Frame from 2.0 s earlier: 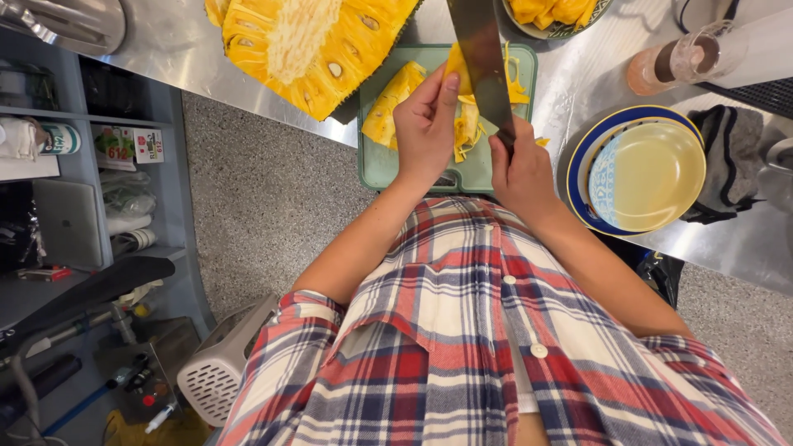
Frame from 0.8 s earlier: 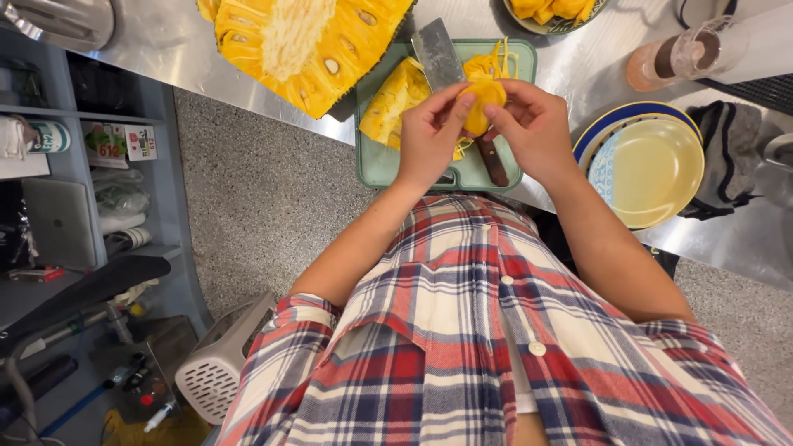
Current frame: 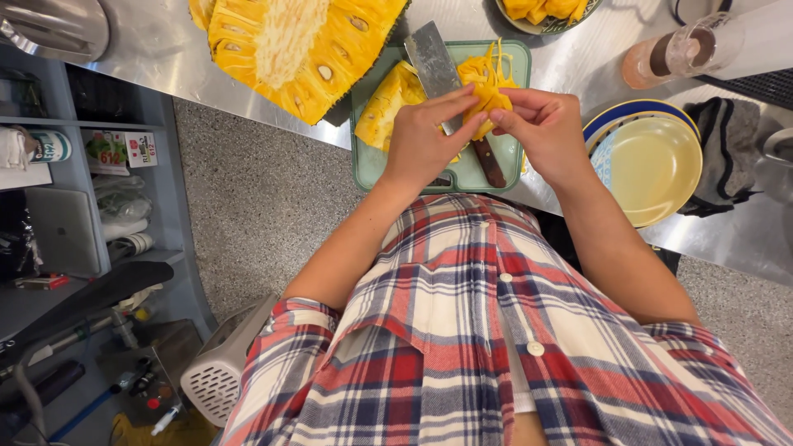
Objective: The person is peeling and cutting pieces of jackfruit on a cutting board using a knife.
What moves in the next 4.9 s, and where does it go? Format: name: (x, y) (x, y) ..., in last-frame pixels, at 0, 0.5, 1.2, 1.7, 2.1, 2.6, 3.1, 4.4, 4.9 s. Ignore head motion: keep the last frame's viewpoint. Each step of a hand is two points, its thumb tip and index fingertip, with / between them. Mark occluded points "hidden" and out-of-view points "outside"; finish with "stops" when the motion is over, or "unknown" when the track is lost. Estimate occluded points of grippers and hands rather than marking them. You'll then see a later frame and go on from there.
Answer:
yellow jackfruit pod: (484, 108) (479, 112) (467, 88) (458, 96) (462, 102) (474, 107) (466, 110) (439, 88) (499, 76)
left hand: (483, 117)/(477, 98) (472, 122)/(476, 90) (461, 111)/(462, 89) (452, 109)/(452, 86) (461, 118)/(459, 92) (470, 120)/(473, 91) (464, 117)/(470, 107) (442, 90)/(444, 79) (491, 78)/(504, 47)
right hand: (497, 113)/(491, 90) (490, 122)/(485, 99) (473, 101)/(482, 62) (462, 118)/(468, 89) (465, 114)/(480, 91) (495, 111)/(499, 82) (484, 135)/(474, 126) (487, 123)/(493, 105) (506, 78)/(500, 73)

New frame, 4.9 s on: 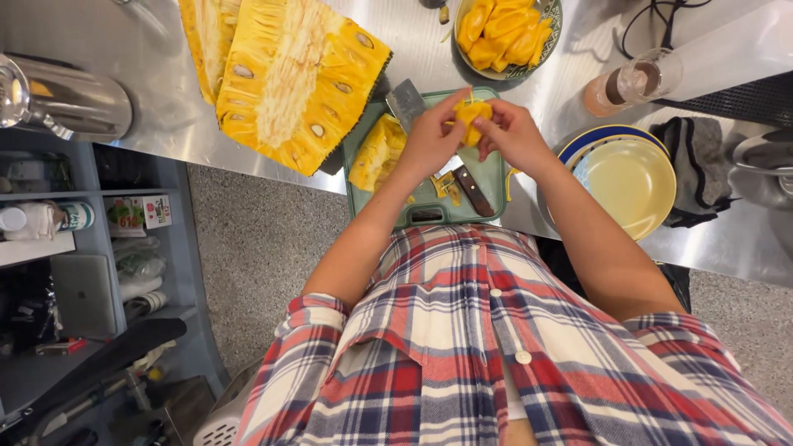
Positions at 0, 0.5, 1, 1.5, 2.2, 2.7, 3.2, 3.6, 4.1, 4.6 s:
cleaver with wooden handle: (436, 146) (436, 146) (436, 146) (436, 146) (436, 146) (436, 146) (436, 146) (436, 146) (436, 146) (433, 125)
yellow jackfruit pod: (471, 119) (522, 65) hidden hidden hidden hidden hidden hidden hidden hidden
yellow jackfruit pod: hidden (451, 127) (454, 123) (416, 126) (453, 116) (500, 118) (534, 6) outside hidden hidden
small jackfruit wedge with rind: (378, 154) (378, 154) (378, 154) (378, 154) (378, 154) (378, 154) (378, 154) (378, 154) (378, 154) (398, 143)
left hand: (464, 122)/(471, 95) (454, 131)/(445, 109) (450, 127)/(456, 107) (416, 128)/(418, 110) (445, 116)/(446, 94) (482, 127)/(463, 69) (464, 119)/(462, 102) (469, 120)/(467, 102) (405, 122)/(399, 99) (403, 163)/(372, 136)
right hand: (476, 120)/(471, 117) (531, 51)/(523, 59) (484, 132)/(483, 131) (472, 153)/(467, 144) (478, 139)/(470, 131) (505, 114)/(499, 113) (545, 13)/(545, 3) (540, 19)/outside (480, 133)/(480, 116) (440, 182)/(443, 142)

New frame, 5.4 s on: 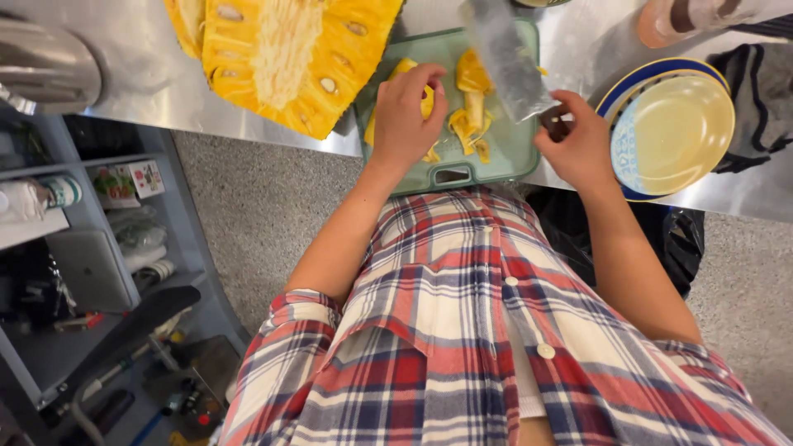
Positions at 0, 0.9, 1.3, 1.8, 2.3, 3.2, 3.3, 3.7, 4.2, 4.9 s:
cleaver with wooden handle: (523, 84) (530, 71) (492, 102) (494, 75) (499, 66) stops
yellow jackfruit pod: (472, 72) (492, 54) (484, 70) (501, 93) (527, 118) (508, 101) (504, 100) (506, 97) (491, 114) (430, 100)
small jackfruit wedge with rind: (403, 105) (418, 100) stops
left hand: (442, 95)/(441, 73) (460, 63)/(452, 52) (457, 66)/(448, 56) (485, 91)/(455, 84) (491, 124)/(495, 103) (498, 116)/(483, 84) (493, 124)/(481, 85) (488, 117)/(480, 92) (480, 122)/(482, 120) (409, 88)/(431, 83)
right hand: (539, 132)/(552, 97) (556, 118)/(568, 90) (524, 134)/(522, 106) (525, 125)/(518, 100) (506, 119)/(492, 85) (503, 110)/(494, 74) (503, 114)/(491, 75) (499, 109)/(489, 74) (502, 104)/(491, 97) (503, 110)/(491, 94)

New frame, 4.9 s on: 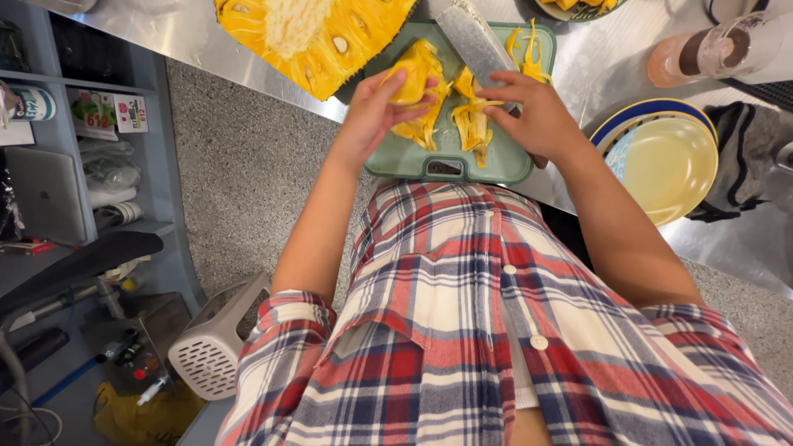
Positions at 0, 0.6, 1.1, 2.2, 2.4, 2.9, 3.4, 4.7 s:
yellow jackfruit pod: (410, 82) (469, 85) (477, 108) (468, 101) (467, 93) (465, 103) (430, 95) (438, 69)
left hand: (400, 71)/(424, 71) (460, 84)/(477, 77) (472, 111)/(485, 90) (460, 102)/(460, 80) (480, 103)/(469, 70) (475, 113)/(475, 92) (430, 95)/(450, 61) (415, 59)/(440, 55)
right hand: (490, 113)/(481, 94) (473, 116)/(481, 97) (494, 98)/(484, 80) (484, 108)/(480, 89) (481, 98)/(477, 85) (479, 106)/(471, 98) (505, 93)/(498, 77) (497, 102)/(518, 65)

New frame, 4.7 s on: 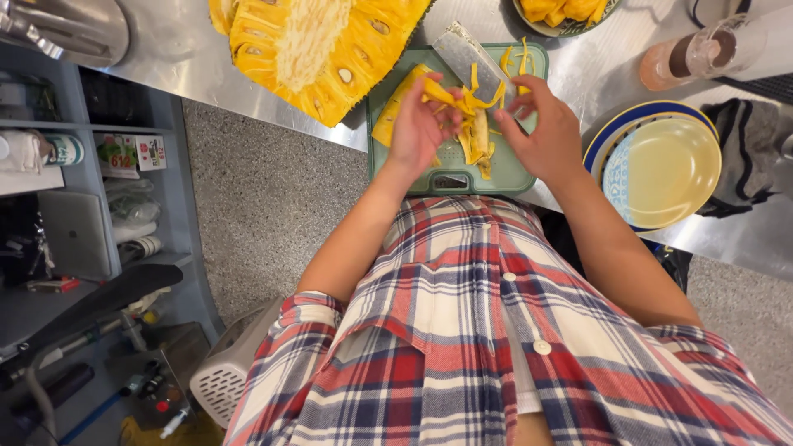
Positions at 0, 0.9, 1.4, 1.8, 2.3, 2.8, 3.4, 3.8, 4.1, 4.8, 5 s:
cleaver with wooden handle: (488, 82) (499, 76) (510, 69) (533, 68) (483, 101) stops
yellow jackfruit pod: (439, 92) (466, 80) (480, 84) (442, 63) (454, 86) (493, 105) (488, 106) (481, 124) (472, 119) stops
left hand: (417, 84)/(439, 79) (452, 82)/(465, 64) (474, 87)/(486, 71) (429, 67)/(443, 42) (440, 85)/(457, 67) (484, 101)/(504, 84) (495, 116)/(495, 86) (475, 136)/(485, 101) (471, 123)/(476, 107) stops
right hand: (496, 118)/(513, 83) (505, 142)/(514, 132) (511, 134)/(519, 118) (528, 132)/(532, 127) (495, 136)/(506, 123) (502, 112)/(498, 92) (490, 122)/(497, 95) (487, 135)/(484, 111) (484, 134)/(482, 115) (473, 145)/(478, 139) (480, 142)/(480, 134)

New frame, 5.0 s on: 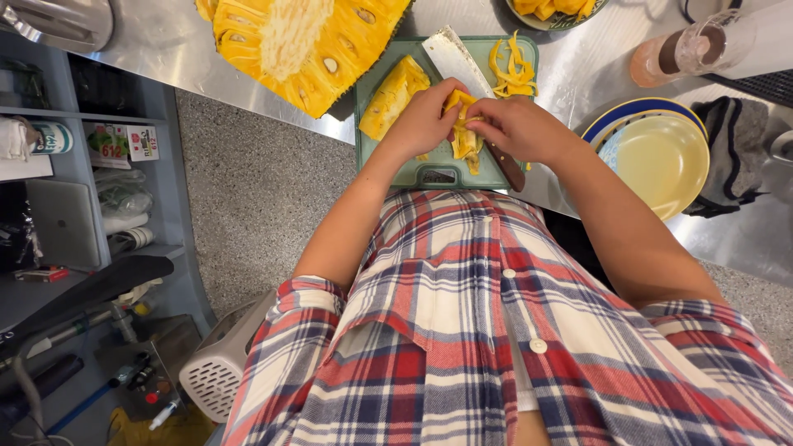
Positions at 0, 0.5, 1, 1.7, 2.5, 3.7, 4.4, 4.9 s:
yellow jackfruit pod: (461, 107) (438, 70) outside outside hidden hidden hidden hidden
small jackfruit wedge with rind: (394, 98) (394, 98) (394, 98) (394, 98) (394, 98) (461, 93) (451, 96) (447, 92)
left hand: (461, 105)/(466, 99) (439, 74)/(440, 52) outside outside (454, 18)/outside (445, 124)/(433, 80) (438, 112)/(432, 76) (434, 114)/(424, 69)
right hand: (471, 130)/(472, 122) (493, 105)/(496, 89) (532, 61)/(536, 48) outside (539, 38)/(540, 20) (478, 105)/(479, 78) (463, 101)/(449, 69) (443, 121)/(430, 76)

